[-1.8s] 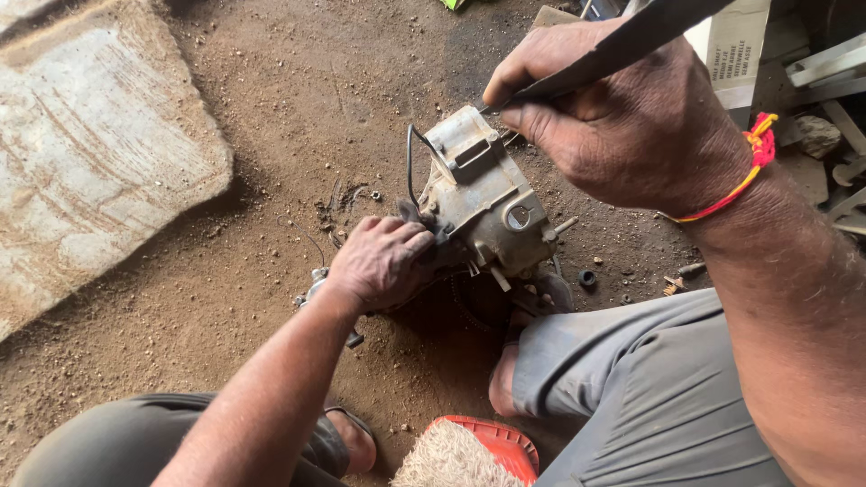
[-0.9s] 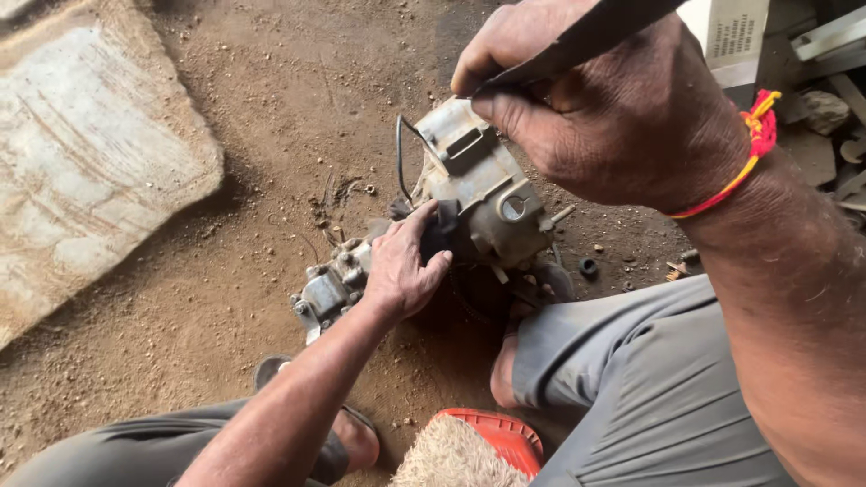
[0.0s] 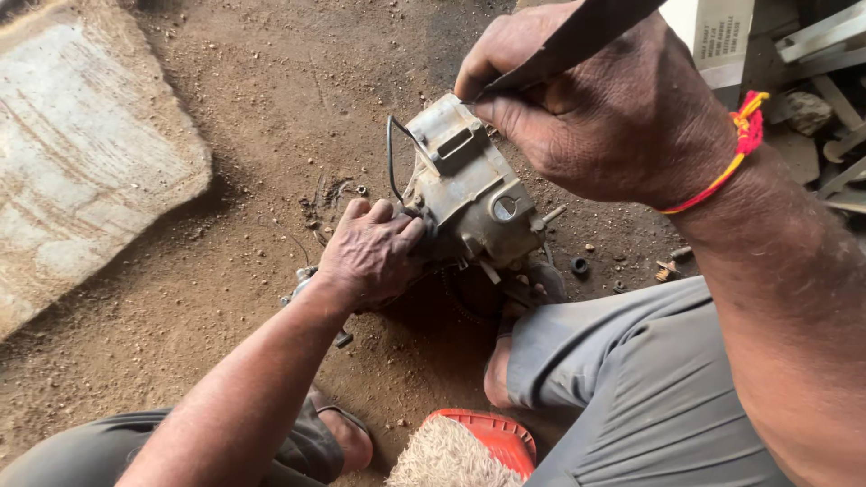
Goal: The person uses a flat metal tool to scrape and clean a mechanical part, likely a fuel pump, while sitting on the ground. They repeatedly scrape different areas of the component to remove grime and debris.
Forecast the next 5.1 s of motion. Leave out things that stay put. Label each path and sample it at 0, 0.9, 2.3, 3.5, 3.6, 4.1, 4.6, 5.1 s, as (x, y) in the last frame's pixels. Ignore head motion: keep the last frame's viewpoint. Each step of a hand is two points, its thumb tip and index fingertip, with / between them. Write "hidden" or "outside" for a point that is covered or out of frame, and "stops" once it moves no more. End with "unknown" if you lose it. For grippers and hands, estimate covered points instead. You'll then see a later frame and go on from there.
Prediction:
flat metal scraper blade: (575, 41) (506, 45) (451, 164) (461, 273) (459, 294) (431, 369) (420, 340) (411, 341)
dark cleaning rag: (424, 238) (318, 217) (275, 205) (281, 219) (280, 215) (282, 220) (291, 222) (313, 264)
left hand: (401, 252)/(414, 220) (312, 228)/(296, 231) (254, 226)/(238, 228) (267, 231)/(249, 234) (270, 234)/(250, 237) (267, 238)/(253, 237) (272, 246)/(263, 240) (303, 283)/(295, 276)
right hand: (469, 104)/(480, 92) (456, 121)/(448, 114) (393, 234)/(393, 229) (383, 269)/(378, 258) (381, 283)/(375, 267) (389, 294)/(372, 271) (407, 276)/(376, 252) (375, 269)/(363, 248)

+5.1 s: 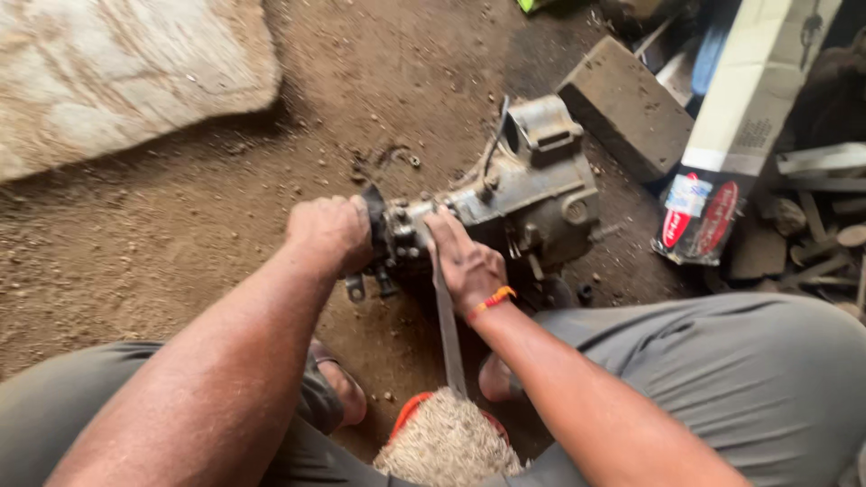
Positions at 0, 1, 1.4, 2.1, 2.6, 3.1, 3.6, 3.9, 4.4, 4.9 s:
flat metal scraper blade: (447, 322) (459, 338) (488, 250) (540, 94) (556, 108) (538, 127) (519, 152) (524, 193) (519, 186) (525, 175)
left hand: (362, 234)/(349, 225) (358, 239)/(350, 225) (360, 247)/(350, 227) (367, 248)/(350, 225) (369, 248)/(353, 229) (368, 252)/(355, 231) (369, 255)/(356, 233) (368, 249)/(352, 230) (366, 260)/(353, 234) (367, 253)/(352, 228)
right hand: (431, 244)/(428, 220) (441, 263)/(438, 236) (449, 241)/(444, 221) (462, 162)/(459, 166) (473, 160)/(468, 165) (455, 179)/(454, 182) (440, 185)/(436, 183) (442, 215)/(434, 207) (436, 206)/(431, 200) (440, 201)/(436, 198)

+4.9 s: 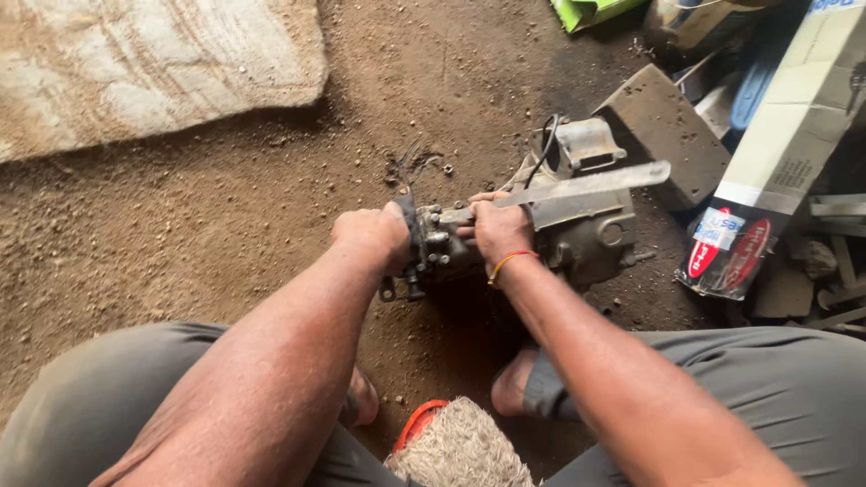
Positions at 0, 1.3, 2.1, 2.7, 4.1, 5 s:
flat metal scraper blade: (566, 191) (565, 248) (571, 230) (575, 222) (563, 205) (552, 186)
right hand: (476, 204)/(471, 201) (478, 222)/(474, 211) (483, 227)/(475, 222) (477, 234)/(470, 228) (467, 210)/(466, 206) (462, 201)/(459, 200)

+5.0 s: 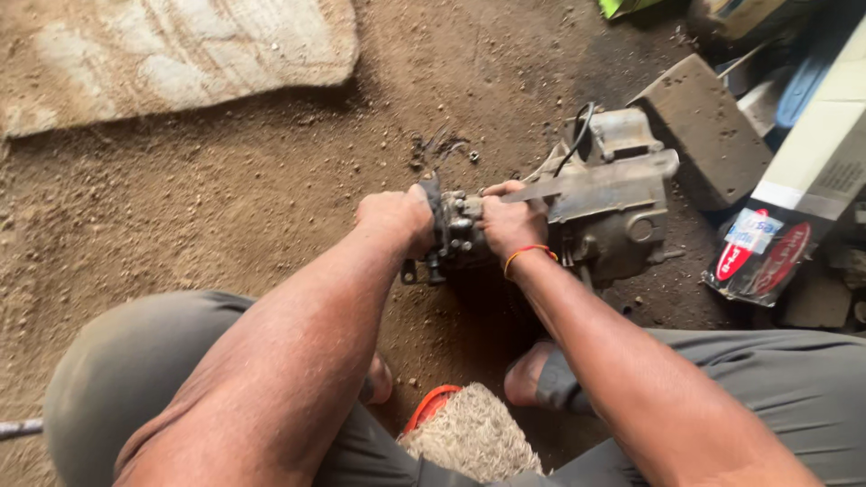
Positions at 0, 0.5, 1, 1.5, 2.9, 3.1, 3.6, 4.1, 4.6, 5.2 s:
flat metal scraper blade: (575, 183) (582, 189) (548, 163) (548, 204) (568, 146) (554, 141) (556, 150) (554, 143) (563, 156) (544, 144)
dark cleaning rag: (433, 208) (432, 212) (433, 211) (431, 212) (390, 187) (392, 186) (394, 183) stops
left hand: (414, 239)/(405, 211) (414, 240)/(404, 211) (419, 237)/(407, 209) (419, 229)/(403, 205) (406, 187)/(384, 206) (408, 184)/(385, 201) (410, 185)/(387, 198) (410, 184)/(388, 200) (407, 180)/(388, 195) (410, 179)/(388, 193)
right hand: (482, 195)/(479, 194) (473, 194)/(472, 183) (458, 191)/(456, 184) (462, 209)/(460, 205) (469, 177)/(465, 172) (465, 180)/(461, 175) (466, 181)/(463, 177) (466, 184)/(461, 180) (470, 181)/(466, 177) (465, 185)/(459, 181)

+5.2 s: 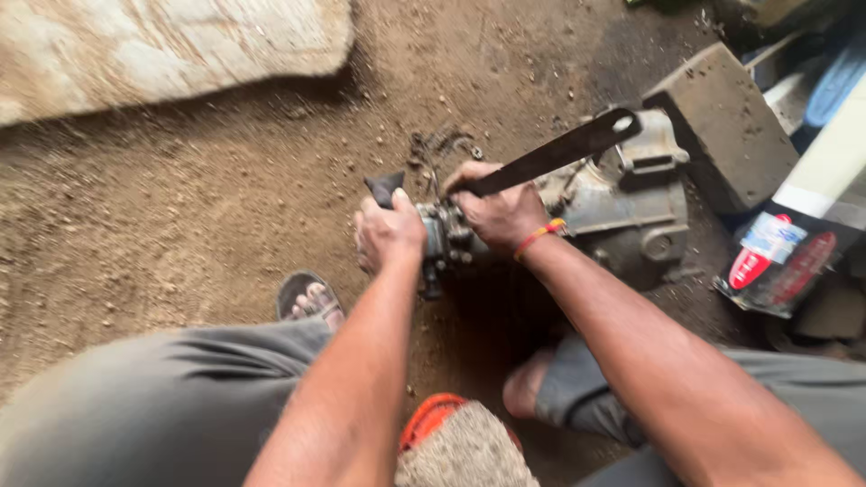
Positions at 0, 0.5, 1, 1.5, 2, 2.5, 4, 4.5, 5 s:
flat metal scraper blade: (548, 157) (519, 248) (550, 200) (538, 229) (553, 190) (564, 209) (583, 161) (511, 224) (525, 172)
right hand: (459, 200)/(452, 195) (450, 225)/(444, 216) (458, 210)/(452, 208) (460, 210)/(455, 205) (461, 214)/(457, 210) (455, 210)/(452, 204) (468, 186)/(467, 170) (459, 214)/(454, 208) (449, 196)/(444, 191)

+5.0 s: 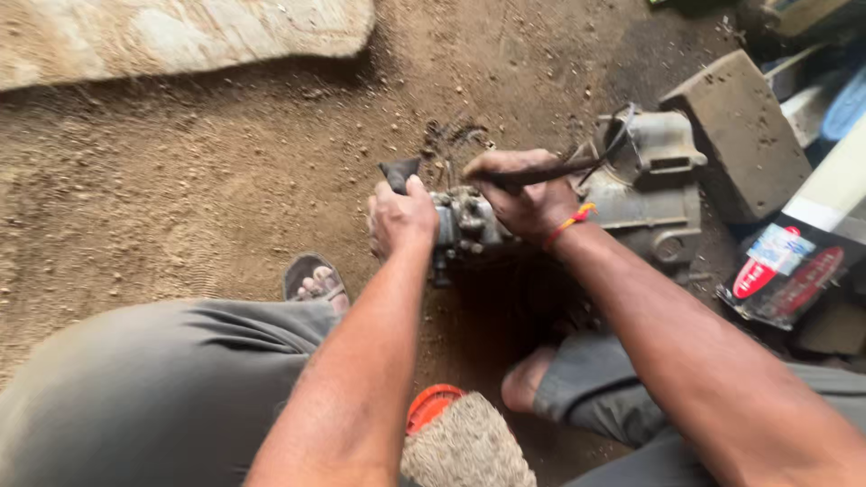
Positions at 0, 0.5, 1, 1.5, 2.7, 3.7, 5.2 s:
flat metal scraper blade: (548, 172) (523, 146) (566, 75) (532, 69) (553, 89) (514, 85) (504, 96)
right hand: (470, 191)/(465, 185) (468, 193)/(469, 190) (476, 164)/(468, 163) (470, 164)/(474, 161) (494, 180)/(493, 174) (487, 190)/(480, 180) (482, 189)/(491, 191)

